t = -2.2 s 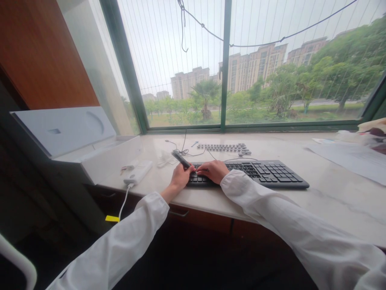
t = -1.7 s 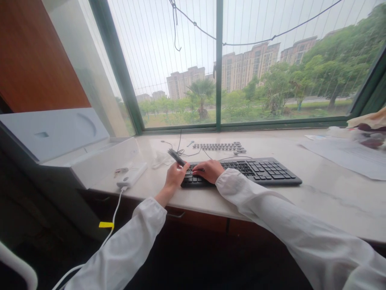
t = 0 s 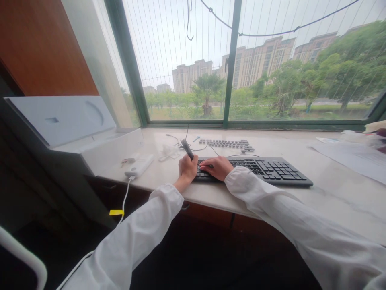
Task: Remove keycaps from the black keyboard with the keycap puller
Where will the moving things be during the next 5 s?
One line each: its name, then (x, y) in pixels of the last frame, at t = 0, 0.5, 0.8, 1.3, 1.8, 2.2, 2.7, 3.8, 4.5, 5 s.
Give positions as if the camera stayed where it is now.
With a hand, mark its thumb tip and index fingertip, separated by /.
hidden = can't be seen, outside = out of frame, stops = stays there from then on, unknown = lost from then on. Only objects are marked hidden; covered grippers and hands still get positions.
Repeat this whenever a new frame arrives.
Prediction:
dark keycap puller with brush end: (188, 151) (188, 151) (186, 145) (184, 149) (181, 148) (181, 147) (188, 147) (224, 140) (215, 145) (216, 145)
left hand: (194, 155)/(196, 161) (193, 154)/(195, 160) (196, 146)/(196, 150) (193, 148)/(190, 155) (190, 147)/(186, 153) (191, 146)/(187, 153) (196, 142)/(194, 150) (202, 161)/(202, 162) (207, 157)/(207, 153) (208, 159)/(208, 148)
right hand: (201, 167)/(200, 167) (201, 167)/(200, 166) (200, 167)/(200, 166) (201, 168)/(200, 166) (201, 167)/(200, 166) (200, 168)/(200, 164) (200, 164)/(201, 157) (213, 147)/(212, 151) (206, 154)/(205, 160) (206, 154)/(204, 159)

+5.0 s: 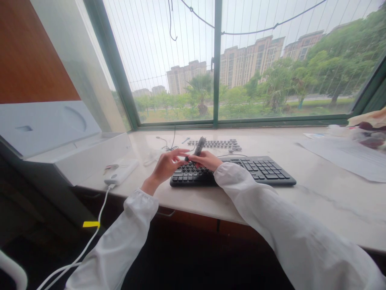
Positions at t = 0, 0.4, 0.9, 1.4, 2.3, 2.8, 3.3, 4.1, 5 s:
dark keycap puller with brush end: (199, 147) (201, 147) (226, 137) (219, 139) (217, 138) stops
black keycap: (186, 159) (187, 154) (190, 142) (199, 141) (201, 142) (201, 142) (201, 141) (196, 142) (196, 142)
left hand: (189, 162)/(189, 151) (190, 160)/(188, 155) (188, 144)/(188, 143) (194, 146)/(195, 144) (197, 144)/(197, 144) (198, 145)/(198, 144) (198, 144)/(198, 144) (195, 145)/(195, 144) (188, 136)/(187, 136)
right hand: (188, 157)/(188, 162) (190, 155)/(191, 161) (214, 137)/(212, 146) (211, 141)/(211, 148) (209, 142)/(211, 148) (209, 142)/(210, 149) (209, 142)/(210, 149) (209, 143)/(210, 149) (204, 141)/(206, 147)

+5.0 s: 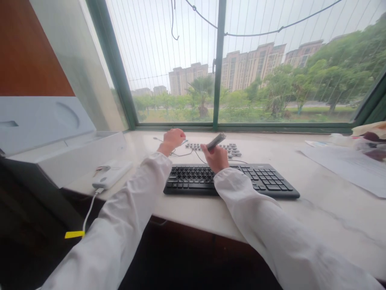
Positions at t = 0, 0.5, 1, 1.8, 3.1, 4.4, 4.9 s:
dark keycap puller with brush end: (215, 143) (209, 146) (211, 149) (187, 153) (177, 153) hidden (176, 151)
left hand: (186, 139)/(185, 139) (170, 174)/(172, 173) (169, 178)/(174, 175) stops
right hand: (202, 145)/(204, 151) (195, 152)/(198, 163) (194, 156)/(197, 161) (179, 166)/(181, 174) (172, 168)/(175, 173) unknown

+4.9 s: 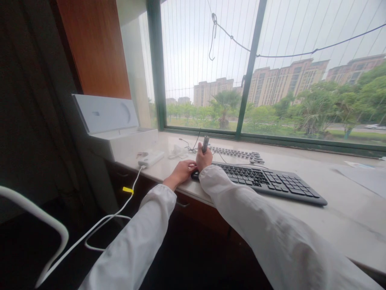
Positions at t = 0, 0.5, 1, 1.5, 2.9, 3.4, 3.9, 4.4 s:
dark keycap puller with brush end: (205, 146) (203, 145) (195, 145) hidden (207, 142) (205, 145) (202, 147) (201, 146)
right hand: (199, 143)/(199, 152) (197, 144)/(197, 153) (193, 142)/(191, 148) unknown

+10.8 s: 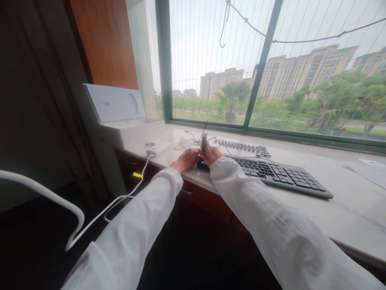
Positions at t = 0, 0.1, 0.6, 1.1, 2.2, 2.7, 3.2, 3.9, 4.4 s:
dark keycap puller with brush end: (204, 144) (203, 143) (216, 134) (207, 138) hidden (259, 135) (254, 132) stops
black keycap: hidden hidden (202, 149) (201, 147) (200, 149) (202, 141) (215, 139) (215, 142) (216, 142)
right hand: (199, 150)/(201, 146) (197, 150)/(199, 146) (210, 139)/(210, 142) (203, 146)/(203, 150) unknown

